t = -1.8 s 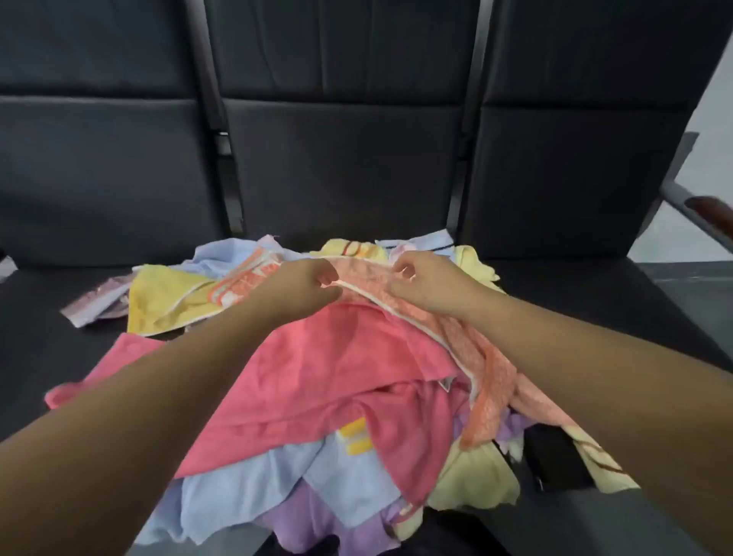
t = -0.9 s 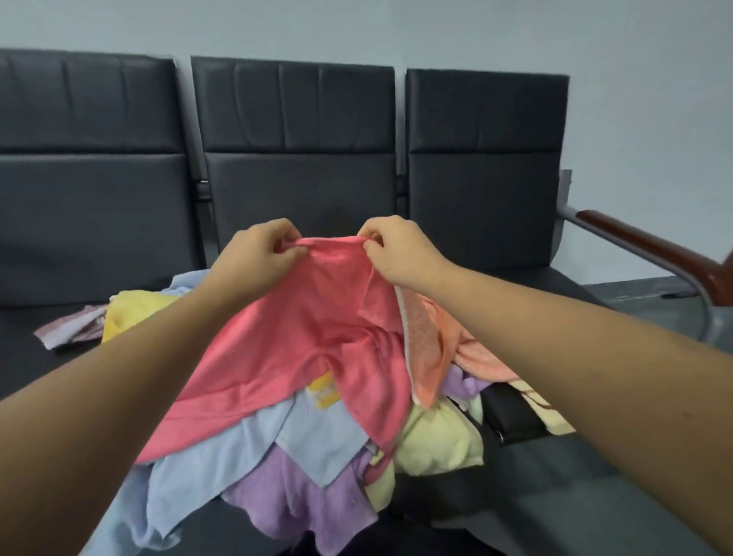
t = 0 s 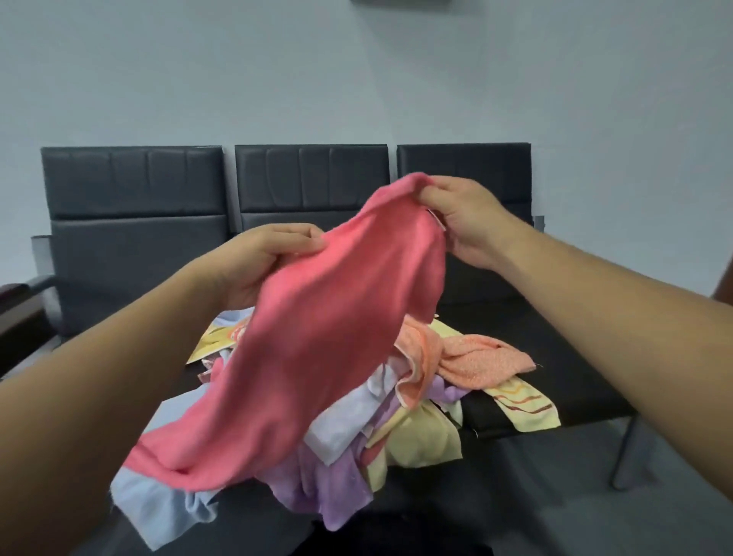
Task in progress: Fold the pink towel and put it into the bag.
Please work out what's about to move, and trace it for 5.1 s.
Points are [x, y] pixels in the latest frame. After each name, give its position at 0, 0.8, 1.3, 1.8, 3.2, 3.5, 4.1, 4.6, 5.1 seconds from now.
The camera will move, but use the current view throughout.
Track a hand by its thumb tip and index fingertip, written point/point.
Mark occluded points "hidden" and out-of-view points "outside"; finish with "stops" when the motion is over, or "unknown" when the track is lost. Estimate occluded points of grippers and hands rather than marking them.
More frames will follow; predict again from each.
pink towel: [315, 338] [387, 432] [440, 455] [372, 427] [391, 422] [397, 411] [382, 414] [371, 414] [371, 428]
left hand: [323, 251]/[325, 254] [387, 291]/[388, 255] [368, 270]/[365, 292] [320, 287]/[308, 294] [355, 346]/[330, 363] [338, 266]/[339, 283] [344, 285]/[344, 289] [374, 369]/[365, 349] [363, 333]/[371, 323]
right hand: [409, 194]/[394, 198] [419, 255]/[415, 273] [425, 329]/[430, 321] [479, 287]/[482, 298] [418, 276]/[411, 285] [443, 245]/[429, 248] [407, 276]/[403, 273] [400, 252]/[388, 252] [409, 292]/[387, 312]

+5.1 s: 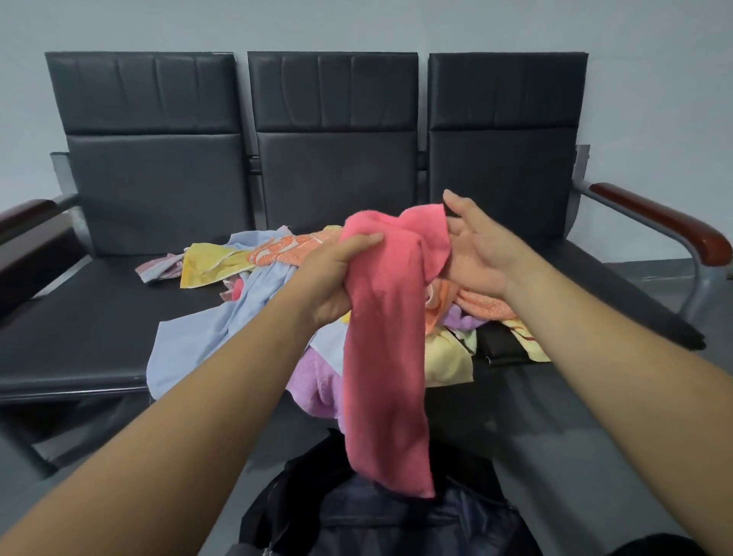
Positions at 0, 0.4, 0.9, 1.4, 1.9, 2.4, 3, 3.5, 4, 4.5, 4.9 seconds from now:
pink towel: [387, 332] [379, 337] [380, 368] [373, 369] [359, 361] [361, 359] [366, 359] [373, 351] [370, 347] [369, 337] [382, 355]
left hand: [383, 243]/[391, 235] [364, 251]/[374, 250] [360, 309]/[370, 307] [363, 343]/[364, 342] [341, 321]/[338, 305] [328, 296]/[338, 294] [327, 298]/[335, 281] [322, 287]/[330, 281] [317, 284]/[320, 281] [319, 279]/[323, 266] [363, 330]/[354, 312]
right hand: [435, 201]/[409, 226] [397, 275]/[393, 260] [399, 289]/[392, 290] [385, 300]/[380, 295] [393, 308]/[387, 300] [401, 295]/[391, 288] [404, 291]/[395, 284] [416, 281]/[404, 269] [416, 284]/[405, 279] [397, 294]/[402, 265] [388, 293]/[405, 256]

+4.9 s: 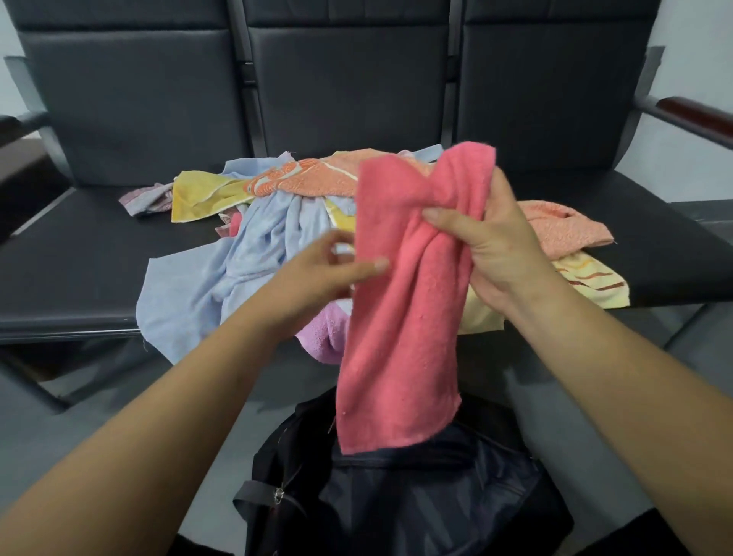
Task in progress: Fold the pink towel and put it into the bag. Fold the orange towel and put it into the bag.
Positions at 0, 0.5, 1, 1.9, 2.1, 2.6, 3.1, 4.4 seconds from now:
pink towel: [410, 298] [396, 287] [388, 280] [415, 314] [407, 389] [385, 473] [374, 472] [362, 485]
orange towel with white trim: [332, 175] [332, 175] [332, 175] [332, 175] [332, 175] [332, 175] [332, 175] [353, 174]
left hand: [387, 266]/[374, 245] [346, 215]/[372, 228] [331, 240]/[339, 233] [352, 254]/[350, 270] [356, 318]/[351, 335] [357, 431]/[350, 443] [344, 481]/[339, 488] [330, 224]/[324, 194]
right hand: [420, 218]/[444, 170] [427, 255]/[410, 238] [436, 250]/[438, 229] [454, 247]/[451, 245] [439, 318]/[431, 317] [409, 435]/[407, 433] [400, 482]/[410, 475] [405, 194]/[413, 165]

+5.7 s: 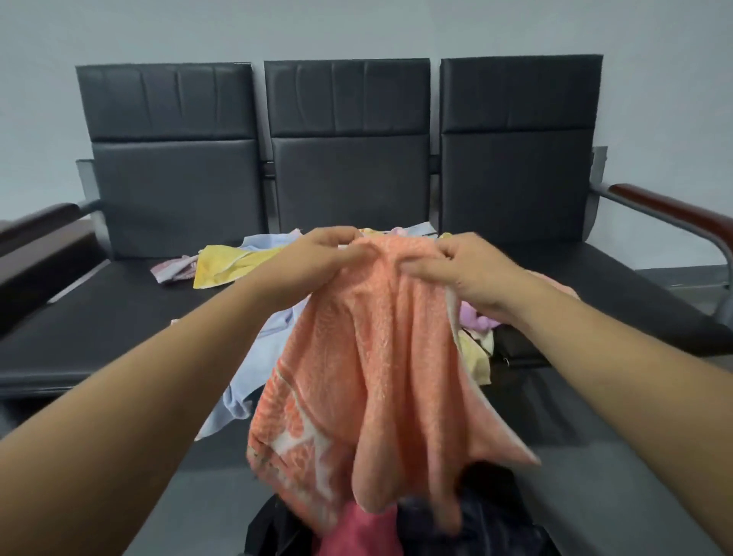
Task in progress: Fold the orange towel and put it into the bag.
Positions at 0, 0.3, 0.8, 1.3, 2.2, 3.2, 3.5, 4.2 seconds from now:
orange towel with white trim: [378, 373] [391, 402] [360, 391] [363, 403] [378, 386] [387, 387] [375, 394] [393, 364]
left hand: [377, 255]/[368, 265] [336, 348]/[341, 353] [362, 354]/[358, 348] [371, 357]/[374, 335] [348, 315]/[350, 315] [347, 304]/[355, 296] [361, 298]/[348, 312] [343, 272]/[343, 267]
right hand: [403, 266]/[415, 279] [439, 281]/[447, 294] [396, 320]/[394, 325] [382, 344]/[372, 352] [421, 299]/[412, 301] [424, 280]/[421, 269] [377, 301]/[377, 304] [429, 255]/[432, 241]

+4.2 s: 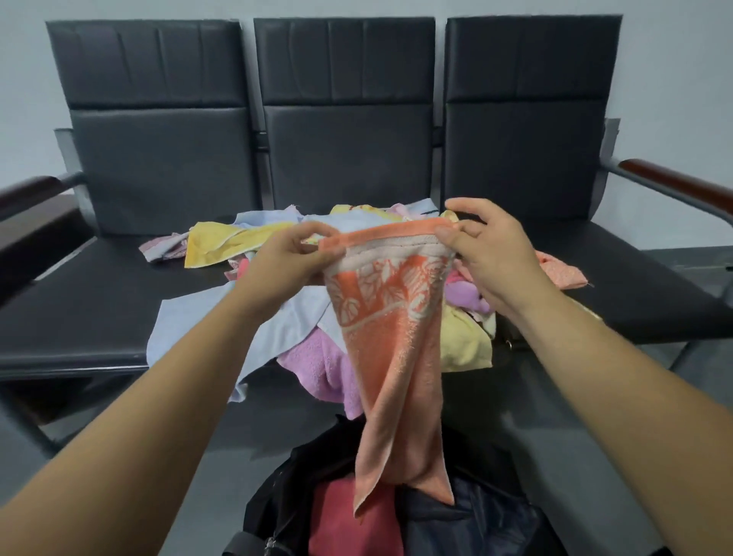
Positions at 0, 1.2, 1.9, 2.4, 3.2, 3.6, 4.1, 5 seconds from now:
orange towel with white trim: [395, 350] [416, 321] [361, 318] [398, 326] [382, 319] [387, 333] [387, 321] [428, 349]
left hand: [341, 251]/[342, 246] [379, 269]/[382, 271] [338, 220]/[363, 224] [349, 282]/[352, 288] [324, 249]/[339, 255] [332, 253]/[341, 256] [331, 246]/[333, 246] [375, 306]/[384, 302]
right hand: [435, 233]/[439, 218] [441, 137]/[453, 135] [407, 264]/[391, 267] [424, 218]/[408, 222] [432, 232]/[427, 229] [436, 246]/[431, 244] [443, 242]/[437, 240] [440, 236]/[446, 235]

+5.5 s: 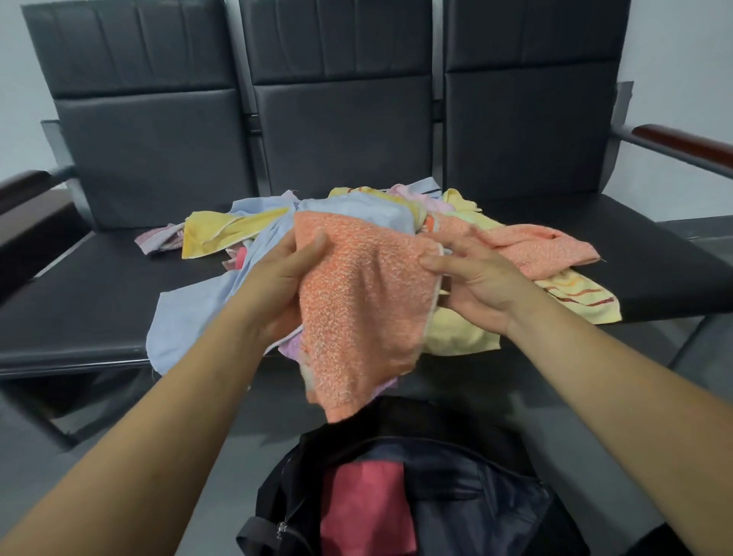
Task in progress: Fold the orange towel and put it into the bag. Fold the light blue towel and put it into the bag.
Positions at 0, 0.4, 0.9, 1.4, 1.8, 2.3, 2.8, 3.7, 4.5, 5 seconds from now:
orange towel with white trim: [364, 304] [387, 291] [384, 276] [423, 349] [439, 452] [438, 494] [439, 497] [416, 443] [416, 443] hidden
light blue towel: [361, 210] [361, 210] [361, 210] [361, 210] [361, 210] hidden hidden [347, 227] [362, 179] [356, 186]
left hand: [334, 236]/[338, 224] [336, 254]/[322, 225] [341, 244]/[334, 242] [369, 292]/[371, 306] [394, 418]/[398, 412] [408, 492]/[406, 479] [405, 478]/[392, 476] [347, 271]/[321, 239] [324, 182]/[320, 195] [343, 118]/[313, 69]
right hand: [419, 266]/[411, 239] [437, 249]/[436, 229] [439, 241]/[447, 231] [442, 312]/[434, 314] [458, 424]/[452, 428] [453, 482]/[457, 484] [463, 485]/[465, 488] [388, 252]/[402, 223] [441, 140]/[430, 141] [529, 17]/[513, 28]

